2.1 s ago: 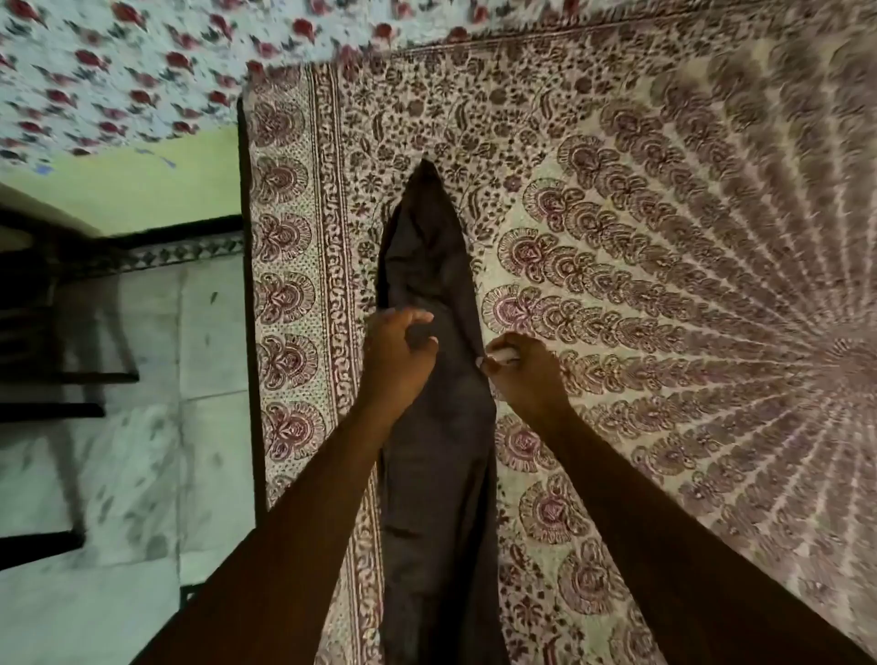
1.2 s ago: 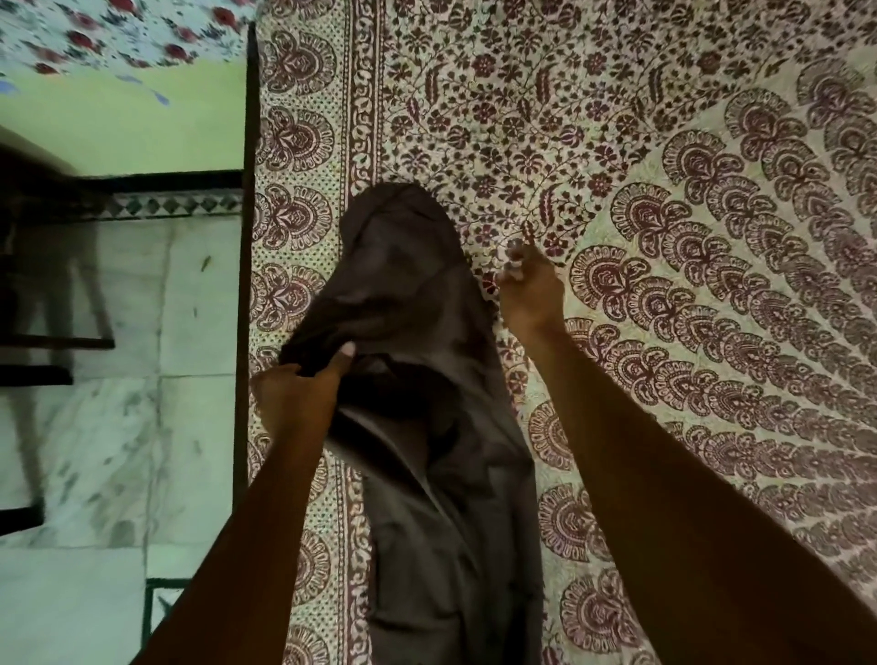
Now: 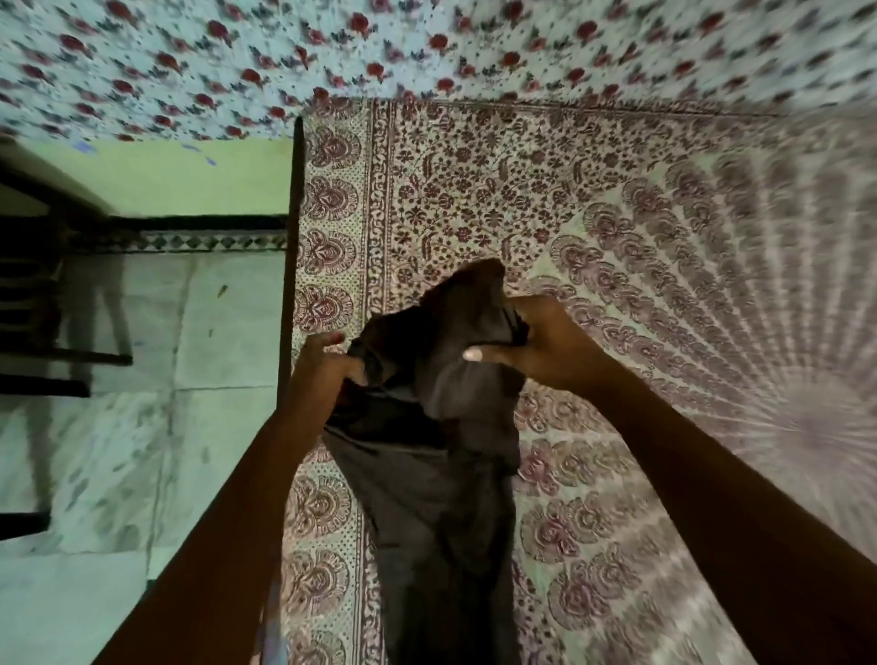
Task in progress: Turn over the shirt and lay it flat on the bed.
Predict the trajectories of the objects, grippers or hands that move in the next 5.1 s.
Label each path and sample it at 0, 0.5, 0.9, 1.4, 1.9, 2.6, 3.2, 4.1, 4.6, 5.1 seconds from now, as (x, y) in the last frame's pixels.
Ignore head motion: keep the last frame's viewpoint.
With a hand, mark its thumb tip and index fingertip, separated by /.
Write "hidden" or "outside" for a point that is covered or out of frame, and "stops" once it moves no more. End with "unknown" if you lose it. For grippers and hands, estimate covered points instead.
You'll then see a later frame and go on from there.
dark brown long-sleeved shirt: (441, 466) (672, 639) hidden hidden hidden outside outside (768, 543) (733, 503) (728, 456)
left hand: (372, 379)/(355, 344) (488, 434)/(432, 471) unknown
right hand: (465, 349)/(493, 337) outside unknown

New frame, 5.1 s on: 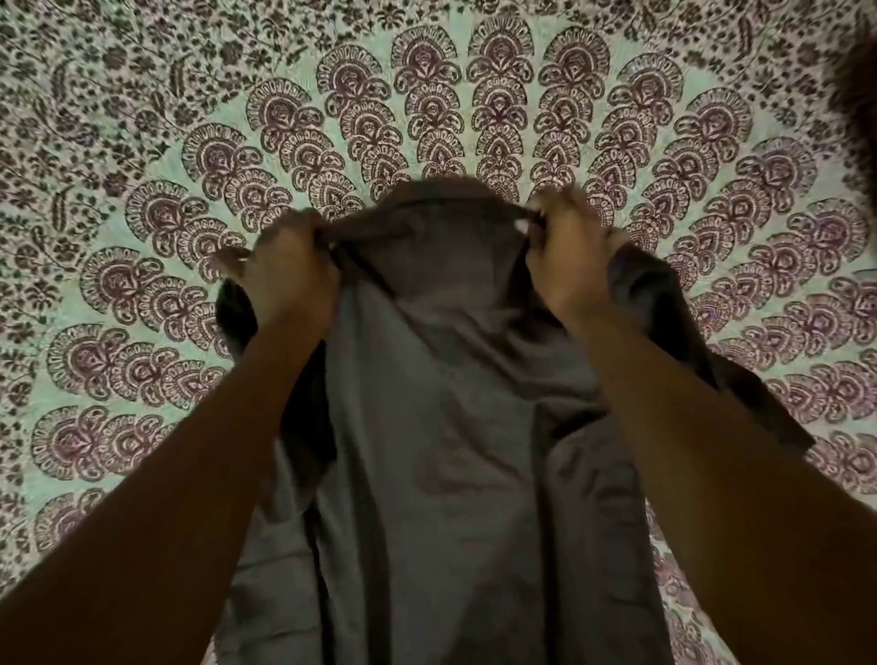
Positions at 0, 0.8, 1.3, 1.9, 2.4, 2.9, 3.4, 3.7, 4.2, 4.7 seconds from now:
dark brown long-sleeved shirt: (452, 466) (463, 430) (463, 430) (463, 430) (463, 430) (463, 430) (463, 430) (463, 430) (483, 433) (483, 446)
left hand: (310, 247)/(322, 231) (440, 338)/(416, 271) (441, 218)/(431, 177) (430, 198)/(435, 169) (480, 295)/(478, 248) (517, 481)/(489, 418) (503, 579)/(474, 512) (490, 637)/(458, 565) outside outside
right hand: (540, 228)/(533, 207) (460, 325)/(463, 274) (478, 290)/(493, 239) (486, 285)/(502, 234) (610, 272)/(653, 239) (588, 366)/(626, 321) (542, 523)/(567, 461) (601, 588)/(636, 535) outside outside

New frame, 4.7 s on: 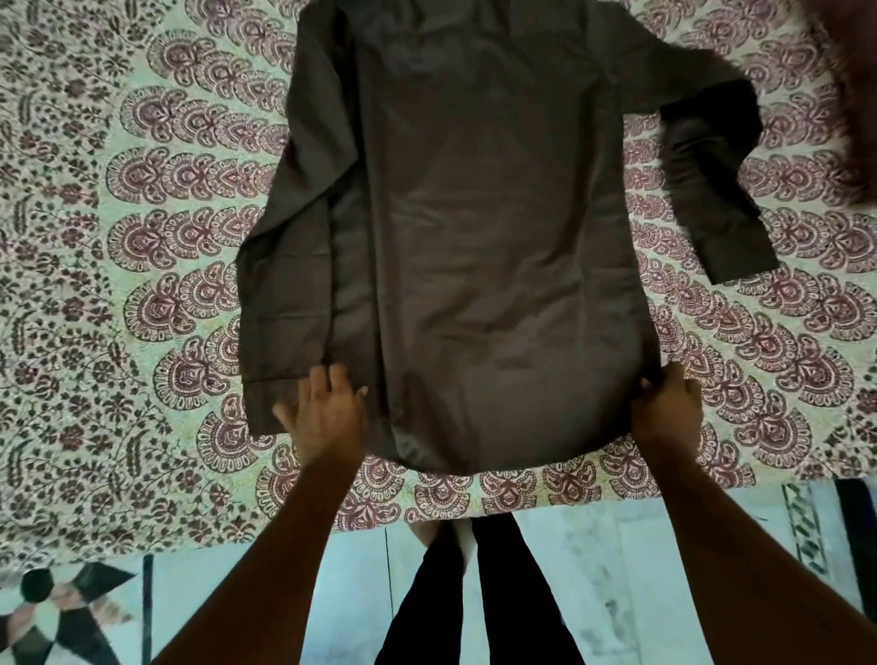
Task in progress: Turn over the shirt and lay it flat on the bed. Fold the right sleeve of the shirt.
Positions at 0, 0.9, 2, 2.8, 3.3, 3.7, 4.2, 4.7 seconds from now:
dark brown long-sleeved shirt: (482, 226) (483, 232) (478, 236) (490, 200) (580, 130) (558, 132) (578, 137) (624, 111)
left hand: (354, 402)/(337, 385) (315, 414)/(302, 397) (493, 441)/(479, 337) (641, 257)/(622, 184) (684, 190)/(646, 169) (865, 7)/(876, 53) (852, 21)/outside outside
right hand: (650, 392)/(659, 387) (666, 399)/(673, 412) (559, 349)/(580, 306) (720, 217)/(768, 217) outside (842, 173)/(843, 153) outside/(853, 115) outside

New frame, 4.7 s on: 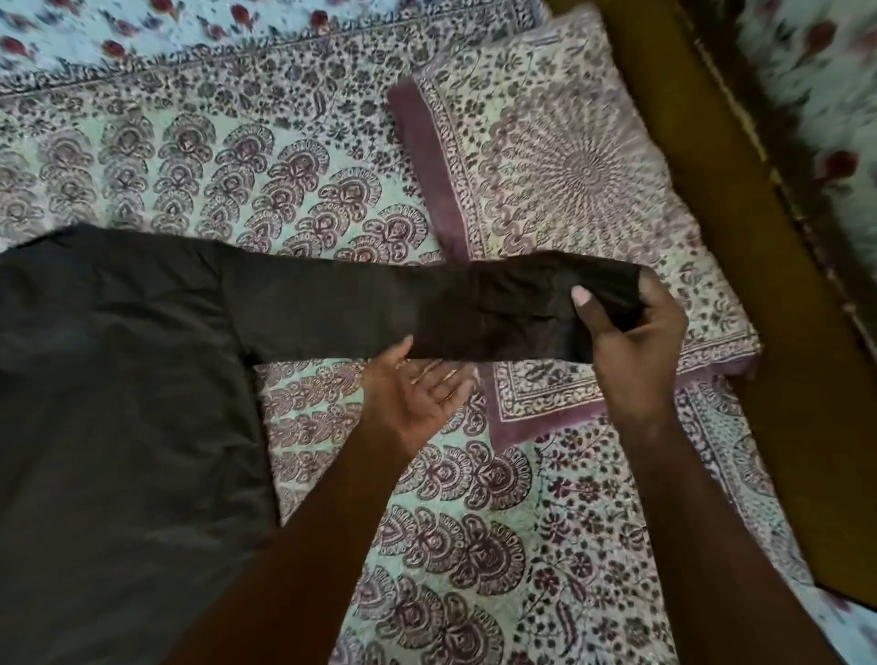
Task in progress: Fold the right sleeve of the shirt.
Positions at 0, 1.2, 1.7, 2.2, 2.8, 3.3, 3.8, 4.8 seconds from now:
dark brown long-sleeved shirt: (144, 446) (135, 484) stops
left hand: (422, 343)/(449, 352) (312, 328)/(302, 301) (196, 339)/(174, 308) (224, 363)/(159, 306) (231, 379)/(159, 306) (344, 346)/(319, 304) (402, 348)/(392, 295) (254, 401)/(233, 373)
right hand: (575, 293)/(589, 275) (414, 331)/(422, 290) (269, 297)/(298, 270) (256, 295)/(272, 256) (317, 315)/(332, 274) (351, 328)/(355, 285) (464, 314)/(476, 268) (334, 364)/(327, 324)

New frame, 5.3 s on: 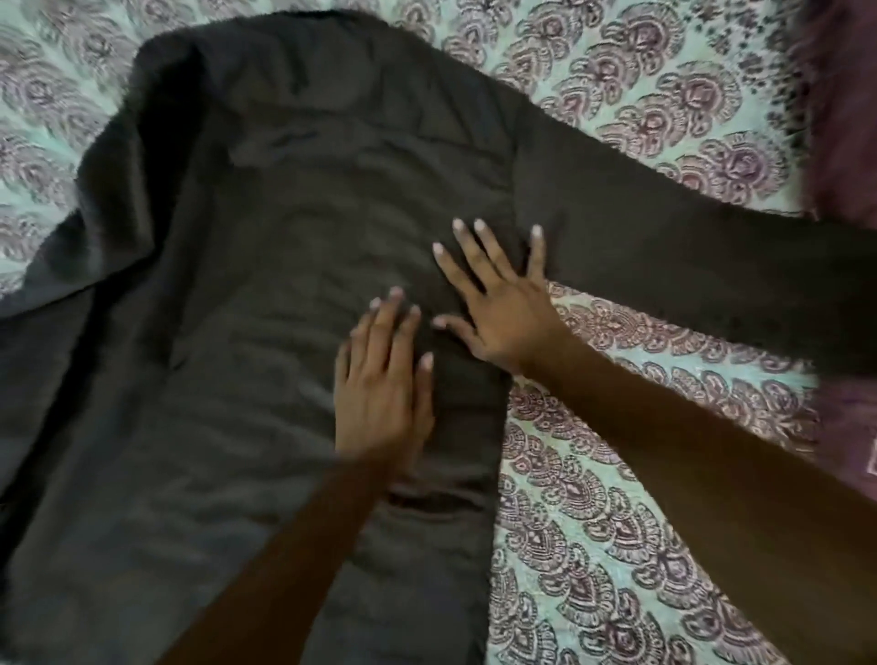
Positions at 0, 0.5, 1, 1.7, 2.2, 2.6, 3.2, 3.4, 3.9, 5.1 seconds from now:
left hand: (423, 355)/(408, 313) (414, 541)/(413, 472) (387, 588)/(378, 505) outside/(326, 642) (266, 588)/(256, 514) outside/(196, 649) outside/(76, 602) (28, 570)/(52, 509) (5, 478)/(39, 432) (207, 225)/(228, 169)
right hand: (438, 316)/(448, 252) (416, 328)/(443, 269) (440, 510)/(474, 450) (380, 656)/(447, 591) outside (272, 559)/(322, 497) (153, 586)/(185, 513) (92, 566)/(124, 493) (91, 479)/(140, 412) (250, 229)/(296, 193)

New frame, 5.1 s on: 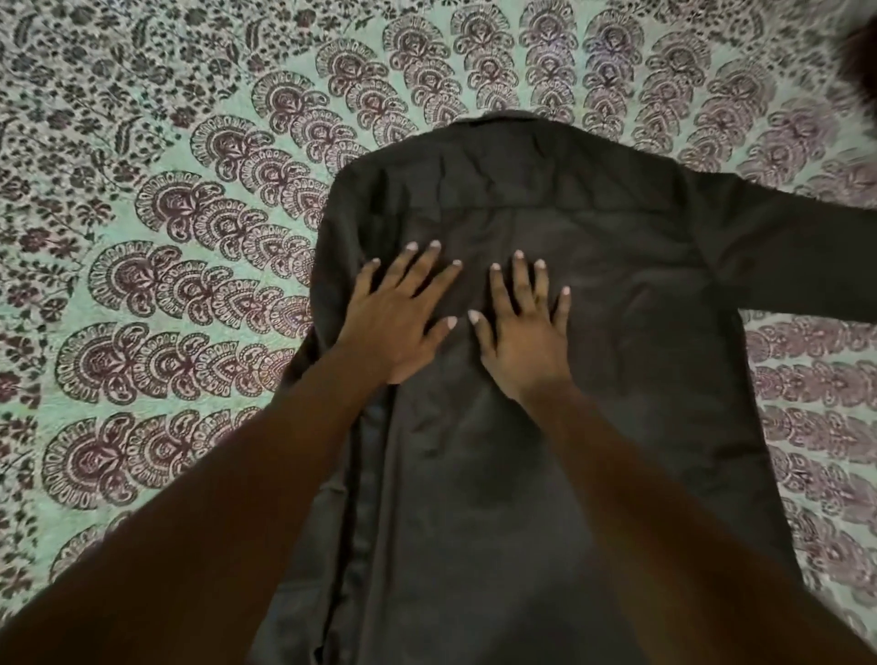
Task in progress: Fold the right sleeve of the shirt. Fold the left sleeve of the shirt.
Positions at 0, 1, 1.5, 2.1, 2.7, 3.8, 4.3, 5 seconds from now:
dark brown long-sleeved shirt: (555, 418) (555, 418) (533, 452) (475, 451) (362, 455) (174, 340) (159, 319) (300, 331)
left hand: (450, 319)/(449, 263) (356, 387)/(331, 323) (204, 397)/(196, 373) (171, 414)/(163, 431) outside/(9, 384) outside outside (10, 306)/outside
right hand: (476, 314)/(498, 271) (396, 471)/(408, 393) (302, 399)/(323, 413) (151, 288)/(231, 275) outside outside outside (99, 362)/(121, 316)

